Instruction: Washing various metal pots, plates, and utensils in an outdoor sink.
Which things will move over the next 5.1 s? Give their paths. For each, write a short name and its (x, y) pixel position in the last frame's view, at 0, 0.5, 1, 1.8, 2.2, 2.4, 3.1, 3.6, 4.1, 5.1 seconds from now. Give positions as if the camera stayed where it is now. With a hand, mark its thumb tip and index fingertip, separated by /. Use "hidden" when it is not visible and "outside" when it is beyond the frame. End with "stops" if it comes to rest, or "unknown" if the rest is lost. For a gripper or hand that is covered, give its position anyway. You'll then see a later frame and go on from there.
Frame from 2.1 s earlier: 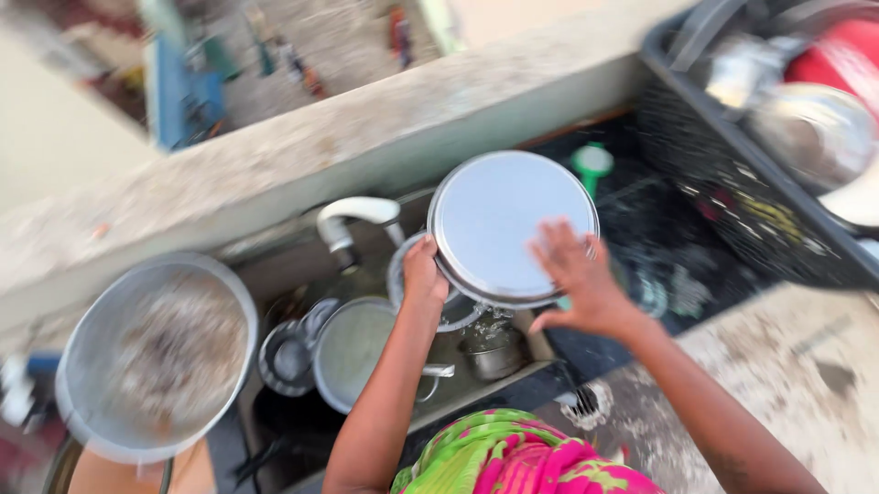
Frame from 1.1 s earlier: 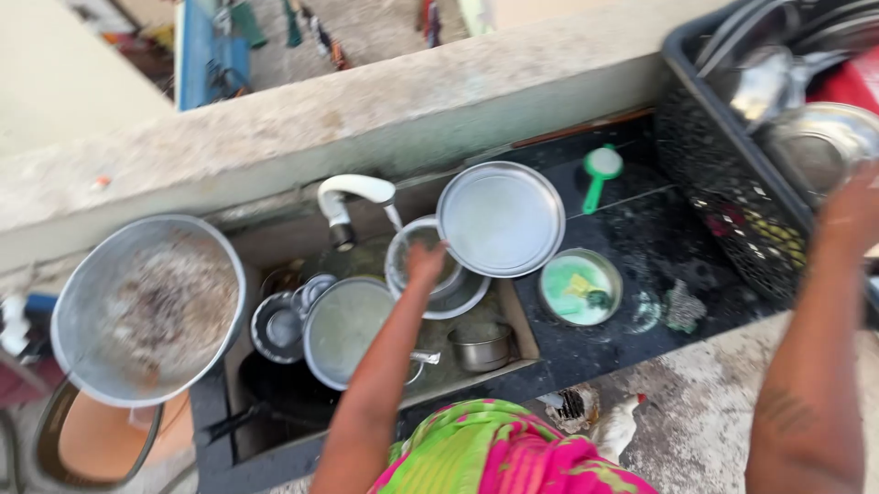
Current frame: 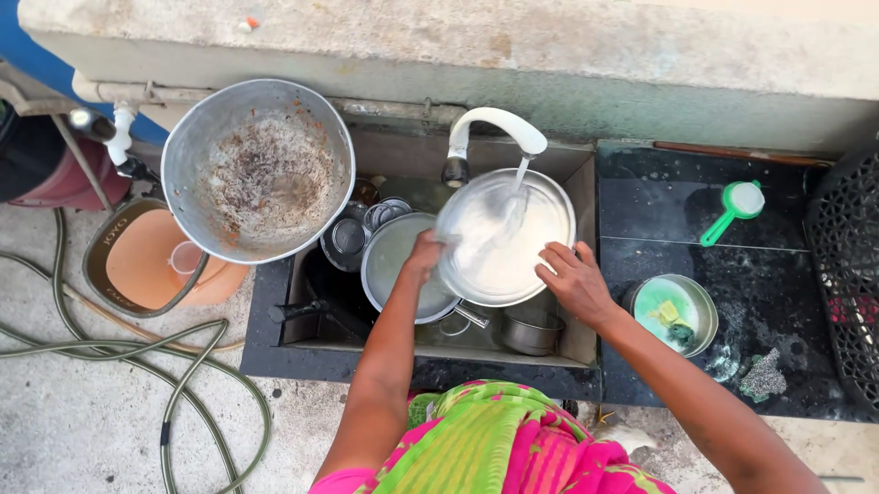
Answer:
round steel plate: (504, 237) (542, 220) (535, 217) (520, 226) (513, 222) (516, 239) (570, 215) (566, 226) (551, 212) (563, 220)
left hand: (451, 240)/(453, 233) (470, 215)/(476, 217) (463, 211)/(469, 216) (465, 212)/(473, 215) (483, 248)/(483, 234) (486, 244)/(486, 232) (504, 216)/(507, 212) (489, 203)/(490, 172) (467, 194)/(466, 165) (479, 186)/(487, 157)
right hand: (552, 273)/(540, 264) (588, 216)/(599, 205) (532, 183)/(567, 149) (532, 150)/(531, 153) (510, 151)/(506, 152) (491, 169)/(488, 168) (652, 170)/(639, 182) (539, 323)/(525, 265) (526, 229)/(572, 177) (510, 276)/(486, 233)

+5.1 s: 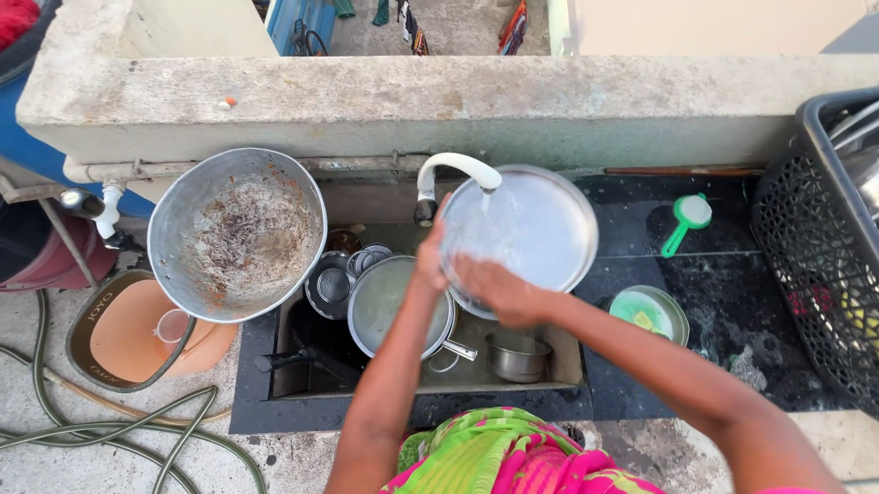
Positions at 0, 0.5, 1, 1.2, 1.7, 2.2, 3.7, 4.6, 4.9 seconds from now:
round steel plate: (518, 242) (503, 245) (506, 249) (501, 248) (482, 239) (504, 246) outside hidden hidden
green plastic tea strainer: (691, 215) (691, 215) (691, 215) (691, 215) (691, 215) (691, 215) (691, 215) (684, 214) (569, 220)
left hand: (445, 221)/(450, 196) (427, 227)/(437, 203) (430, 230)/(437, 208) (425, 225)/(435, 206) (415, 224)/(420, 203) (437, 222)/(444, 202) (550, 238)/(560, 231) (469, 277)/(480, 272) (447, 282)/(460, 280)
right hand: (484, 301)/(456, 264) (466, 243)/(481, 192) (483, 242)/(506, 205) (454, 255)/(449, 221) (565, 253)/(534, 227) (583, 277)/(560, 254) outside (673, 221)/(701, 202) (575, 236)/(582, 212)

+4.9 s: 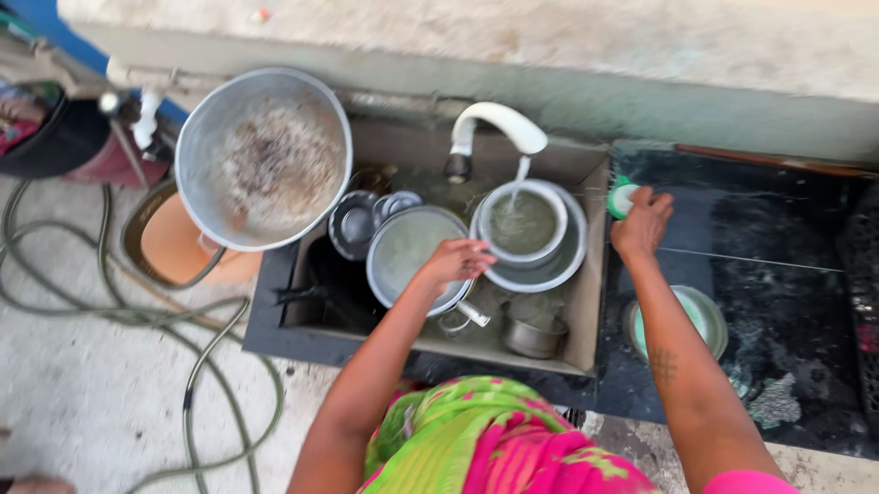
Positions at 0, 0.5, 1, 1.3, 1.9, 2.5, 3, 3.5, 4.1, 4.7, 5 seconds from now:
green plastic tea strainer: (624, 200) (524, 206) (517, 177) (529, 175) (518, 186) (515, 191) (518, 185) (521, 178) (516, 181) (599, 217) (758, 265)
left hand: (475, 246)/(489, 247) (505, 201)/(514, 203) (517, 177)/(522, 177) (531, 181)/(532, 174) (507, 172)/(514, 177) (521, 225)/(529, 218) (515, 213)/(520, 210) (517, 208)/(521, 205) (468, 160)/(467, 158) (453, 261)/(445, 227) (455, 300)/(453, 291)
right hand: (626, 219)/(641, 194) (533, 225)/(533, 196) (521, 186)/(550, 161) (531, 163)/(551, 147) (493, 165)/(500, 135) (505, 149)/(513, 148) (525, 160)/(528, 159) (522, 167)/(526, 167) (518, 177)/(519, 166) (603, 217)/(605, 200) (782, 273)/(814, 250)

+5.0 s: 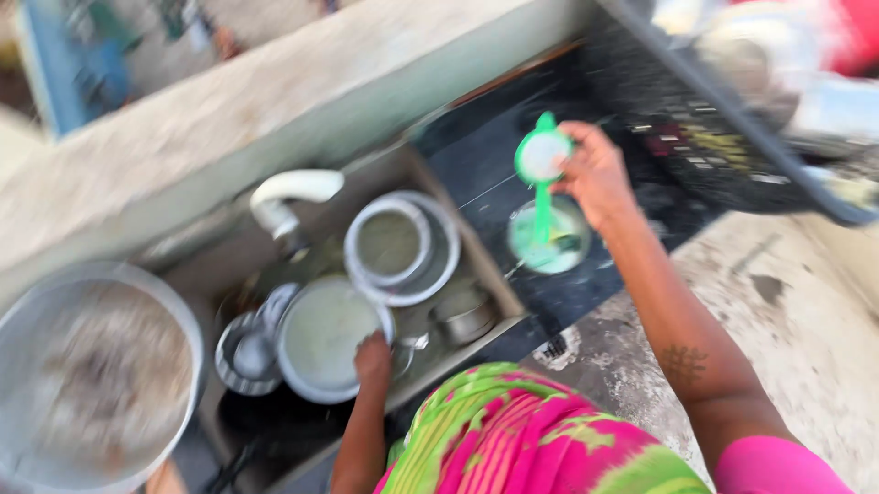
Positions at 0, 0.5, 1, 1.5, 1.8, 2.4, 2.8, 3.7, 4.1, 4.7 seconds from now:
green plastic tea strainer: (544, 162) (866, 114) (808, 142) hidden hidden hidden hidden hidden hidden hidden
round aluminium lid: (334, 339) (332, 339) (332, 331) (366, 269) (387, 267) (385, 269) (392, 284) (378, 286) (375, 279) (391, 260)
yellow-green scrub pad: (552, 237) (552, 237) (552, 237) (538, 238) (541, 234) (385, 268) hidden hidden hidden (424, 201)
left hand: (388, 347)/(380, 341) (379, 361)/(375, 346) (300, 324)/(297, 308) (329, 289)/(323, 285) (345, 301)/(342, 295) (344, 300)/(343, 290) (358, 294)/(358, 282) (335, 300)/(343, 293) (332, 304)/(341, 297) (331, 309)/(348, 296)
right hand: (561, 156)/(565, 127) outside (788, 133)/(790, 129) (545, 242)/(534, 228) (544, 241)/(533, 227) (388, 288)/(366, 263) (344, 251)/(347, 252) (379, 207)/(379, 210) (379, 244)/(380, 223) (421, 176)/(428, 194)

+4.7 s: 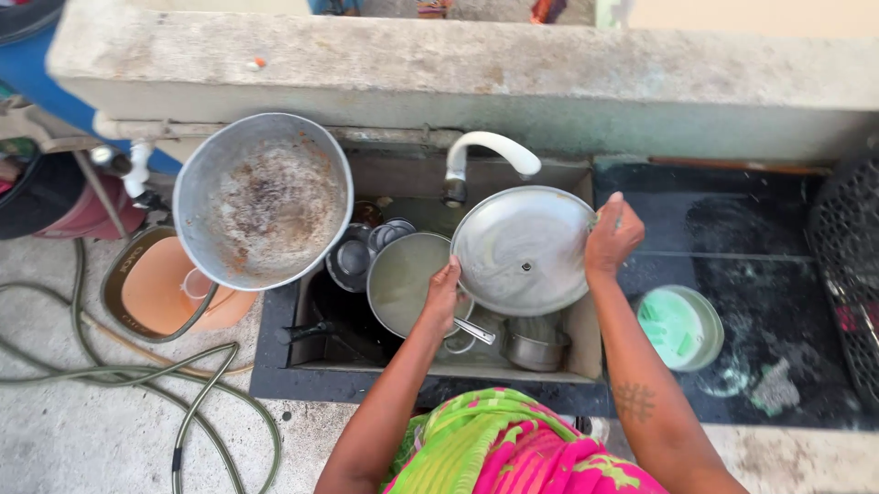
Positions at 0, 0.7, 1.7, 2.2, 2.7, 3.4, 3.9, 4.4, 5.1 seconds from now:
round aluminium lid: (526, 252) (514, 278) (514, 275) (501, 283) (536, 310) (528, 246) (662, 224) stops
yellow-green scrub pad: (593, 221) (653, 314) hidden hidden hidden hidden (611, 273) (699, 338) (506, 257)
small wide-rimmed steel bowl: (352, 258) (352, 258) (352, 258) (352, 258) (352, 258) (352, 258) (352, 258) (364, 232) (522, 262)
left hand: (448, 259)/(465, 259) (461, 275)/(465, 259) (457, 268)/(465, 264) (448, 269)/(453, 275) (493, 312)/(494, 281) (500, 274)/(494, 254) (384, 266)/(377, 253) (359, 244)/(353, 227) (480, 238)/(477, 233)
right hand: (610, 198)/(600, 218) (642, 328)/(654, 300) (498, 309)/(498, 278) (469, 300)/(471, 264) (491, 237)/(497, 245) (556, 279)/(560, 285) (628, 252)/(608, 256) (709, 326)/(718, 321) (515, 273)/(518, 245)

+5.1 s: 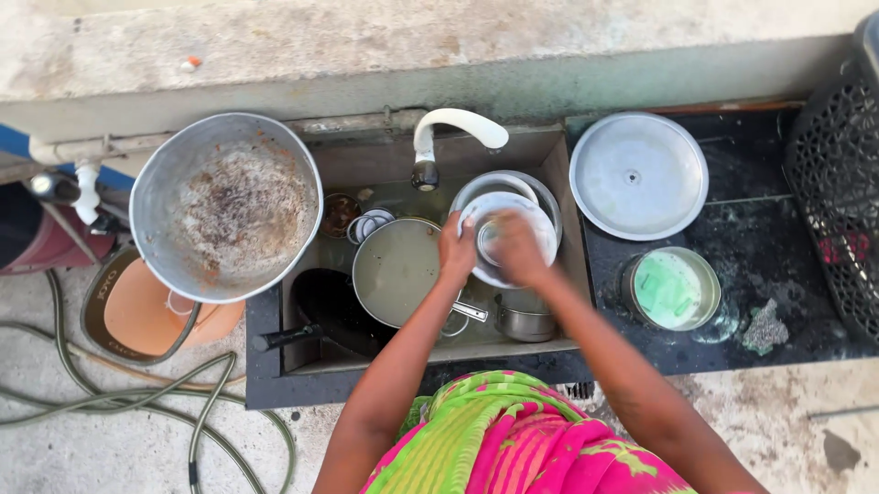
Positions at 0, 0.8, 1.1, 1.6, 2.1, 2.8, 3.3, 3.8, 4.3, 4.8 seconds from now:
yellow-green scrub pad: (490, 236) (537, 181) (468, 241) (485, 208) (474, 214) (498, 215) (626, 204) (664, 232) (695, 254) (706, 272)
small wide-rimmed steel bowl: (507, 239) (503, 234) (488, 247) (452, 252) (448, 242) (472, 248) (594, 179) (645, 184) stops
small steel cup: (371, 228) (371, 228) (371, 228) (371, 228) (371, 228) (371, 228) (371, 228) (384, 222) (397, 215) (412, 294)
left hand: (462, 219)/(459, 214) (470, 225)/(475, 222) (480, 244)/(484, 242) (447, 260)/(451, 257) (422, 249)/(426, 243) (447, 250)/(451, 247) (417, 246)/(423, 234) (393, 212)/(396, 208) (413, 235)/(415, 228) (413, 288)/(415, 286)
right hand: (502, 251)/(501, 222) (537, 166)/(534, 175) (483, 208)/(476, 202) (482, 204)/(474, 200) (476, 201)/(473, 201) (490, 204)/(493, 224) (593, 196)/(611, 203) (599, 201)/(612, 182) (682, 243)/(693, 238) (689, 277)/(703, 264)

